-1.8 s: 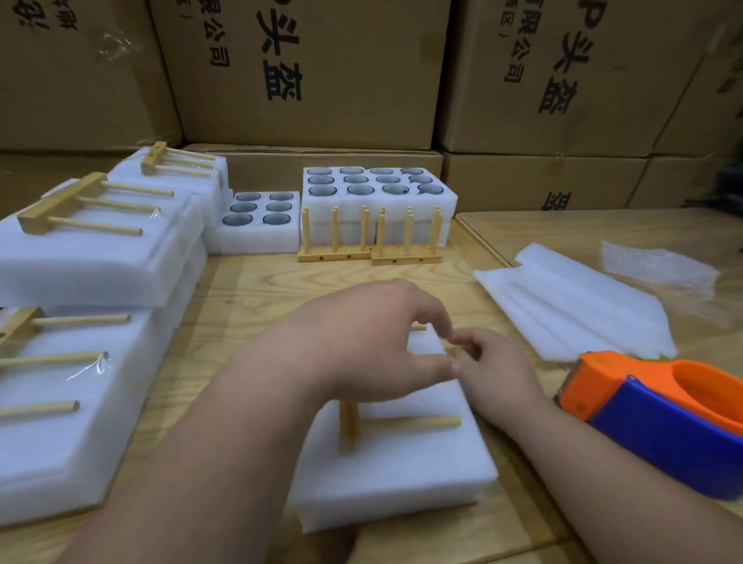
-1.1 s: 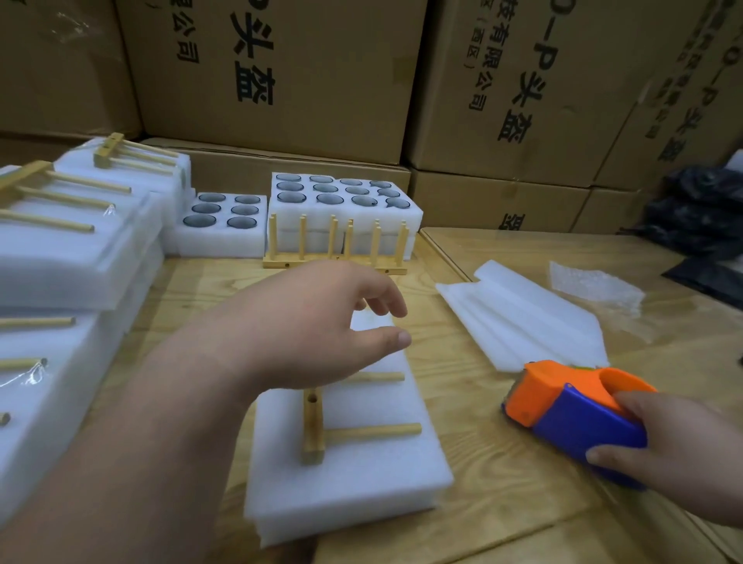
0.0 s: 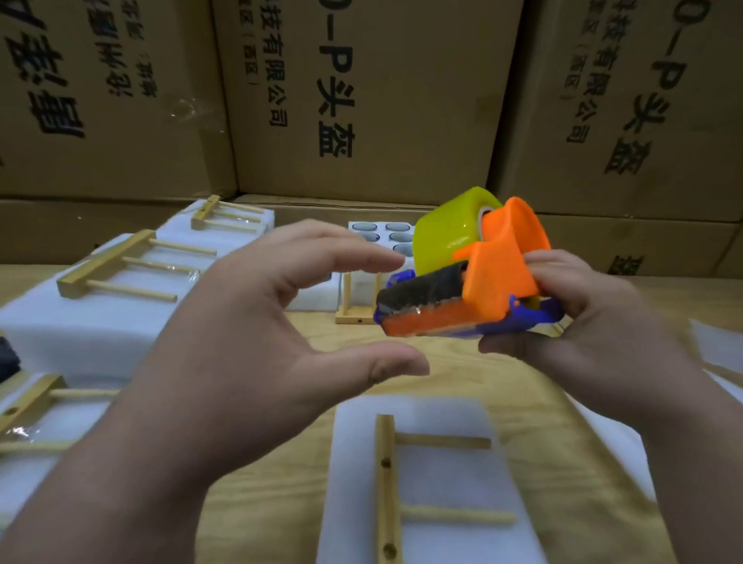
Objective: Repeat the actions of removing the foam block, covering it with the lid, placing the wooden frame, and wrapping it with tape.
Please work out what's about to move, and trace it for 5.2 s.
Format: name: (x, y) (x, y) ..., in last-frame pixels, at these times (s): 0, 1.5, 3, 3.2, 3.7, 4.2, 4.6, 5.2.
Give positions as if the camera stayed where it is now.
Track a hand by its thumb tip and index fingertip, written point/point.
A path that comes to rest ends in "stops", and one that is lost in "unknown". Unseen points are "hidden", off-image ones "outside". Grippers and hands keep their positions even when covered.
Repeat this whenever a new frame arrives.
orange and blue tape dispenser: (476, 273) (478, 336) (569, 453) (590, 444) (665, 476) outside outside outside
left hand: (429, 363)/(402, 247) (369, 282)/(381, 295) (385, 284)/(390, 309) (390, 281)/(407, 314) (372, 263)/(367, 288) (331, 263)/(321, 285) (237, 250)/(230, 271) (224, 350)/(213, 371)
right hand: (479, 356)/(478, 307) (512, 341)/(489, 330) (565, 323)/(504, 396) (562, 313)/(512, 387) (584, 315)/(546, 388) (678, 343)/(581, 404) (738, 354)/(629, 390) outside

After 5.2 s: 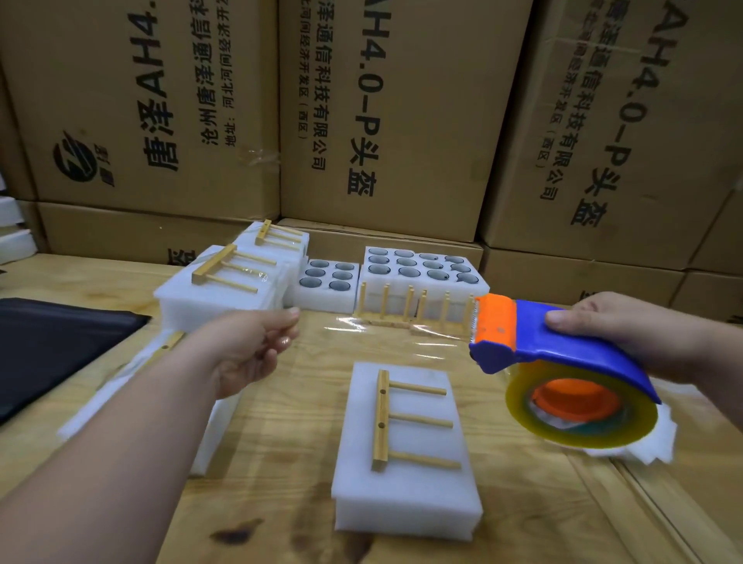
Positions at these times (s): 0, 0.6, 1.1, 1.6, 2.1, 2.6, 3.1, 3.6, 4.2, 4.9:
orange and blue tape dispenser: (563, 363) (562, 359) (551, 359) (552, 364) (554, 366) (550, 369) (556, 375) (551, 383) (557, 405) (575, 413)
left hand: (302, 316)/(296, 327) (320, 376)/(316, 383) (327, 403)/(327, 414) (339, 413)/(331, 443) (341, 416)/(334, 443) (371, 425)/(340, 396) (374, 399)/(336, 371) (491, 454)/(424, 368) (491, 455)/(427, 373) (488, 455)/(427, 376)
right hand: (548, 333)/(558, 366) (531, 324)/(551, 351) (515, 326)/(539, 345) (512, 332)/(537, 349) (515, 337)/(540, 353) (513, 343)/(538, 356) (523, 345)/(542, 359) (516, 358)/(535, 369) (530, 380)/(546, 391) (517, 402)/(555, 397)

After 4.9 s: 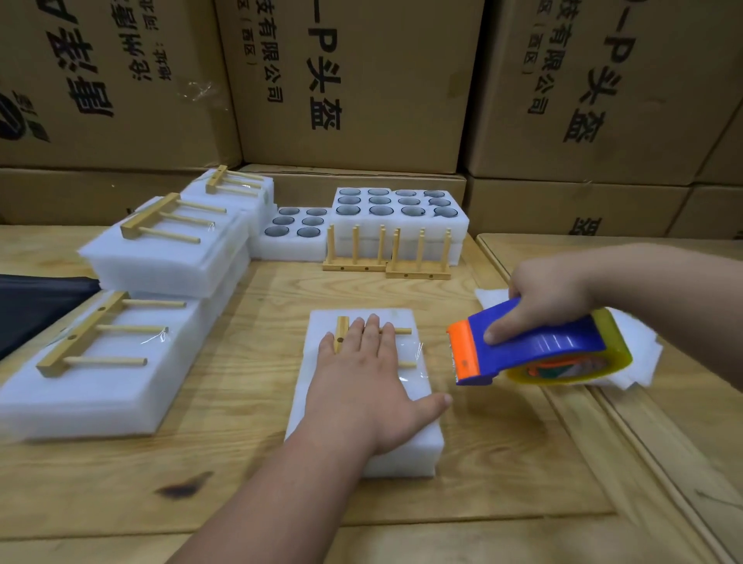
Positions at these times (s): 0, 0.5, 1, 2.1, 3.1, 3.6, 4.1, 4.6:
orange and blue tape dispenser: (540, 343) (488, 334) (467, 354) (502, 380) (519, 386) stops
lidded foam block with wooden frame: (366, 390) (371, 389) (374, 390) (366, 385) (374, 387) (379, 387) (376, 384) (263, 330)
left hand: (445, 393)/(387, 317) (447, 391)/(386, 318) (446, 390)/(388, 320) (450, 394)/(436, 366) (303, 397)/(272, 373) (322, 411)/(335, 381) (321, 385)/(311, 410) (135, 351)/(168, 358)
right hand: (477, 337)/(523, 329) (427, 321)/(450, 304) (404, 296)/(386, 289) (493, 423)/(525, 380) (464, 445)/(448, 406) (455, 456)/(431, 429) (460, 480)/(441, 432) (455, 494)/(423, 439)

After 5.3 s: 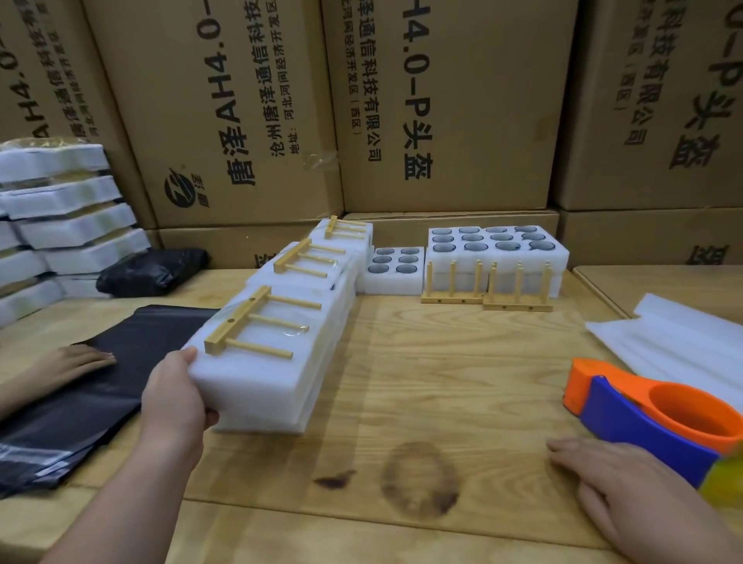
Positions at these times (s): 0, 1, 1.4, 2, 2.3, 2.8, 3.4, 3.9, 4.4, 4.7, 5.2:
foam block holding six glass cups: (459, 244) (459, 244) (459, 244) (459, 244) (459, 244) (459, 244) (455, 242) (455, 243) (452, 182) (466, 202) (489, 385)
right hand: (599, 539)/(558, 478) (594, 521)/(560, 482) (594, 520)/(563, 480) (588, 514)/(557, 479) (542, 472)/(542, 459) (460, 230)/(468, 203) (450, 275)/(437, 249) (463, 260)/(450, 255) (472, 200)/(455, 188) (477, 233)/(457, 214) (476, 423)/(465, 406)

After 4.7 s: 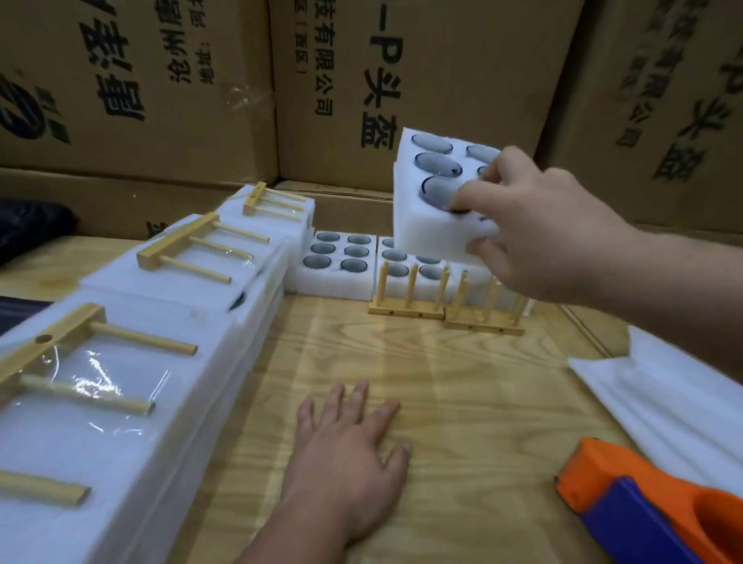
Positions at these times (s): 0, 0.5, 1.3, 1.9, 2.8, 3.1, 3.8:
foam block holding six glass cups: (453, 192) (468, 473) (477, 480) stops
thin white foam lid: outside outside outside (742, 404) (718, 406) (689, 215) (538, 499)
left hand: (407, 443)/(394, 383) (369, 412)/(360, 373) (390, 416)/(381, 376) (393, 416)/(384, 378) (390, 420)/(380, 382) stops
right hand: (474, 244)/(448, 211) outside/(448, 558) (697, 375)/(727, 354) (635, 418)/(678, 369) (728, 393)/(719, 398) (708, 244)/(717, 263) (485, 417)/(494, 347)

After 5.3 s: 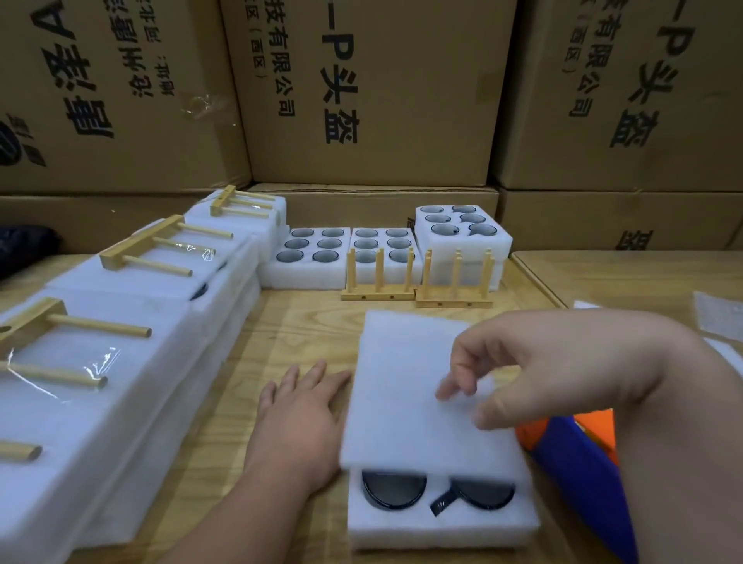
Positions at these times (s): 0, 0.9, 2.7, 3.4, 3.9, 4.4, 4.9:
thin white foam lid: (430, 395) (440, 421) (433, 426) stops
wooden frame with three pegs: (455, 285) (455, 285) (430, 293) (450, 290) (469, 291) (465, 258) (422, 380)
right hand: (473, 425)/(461, 405) (380, 402)/(402, 325) (431, 265)/(432, 268) (461, 271)/(462, 280) (493, 271)/(494, 278) (513, 231)/(509, 235) (468, 362)/(465, 360)

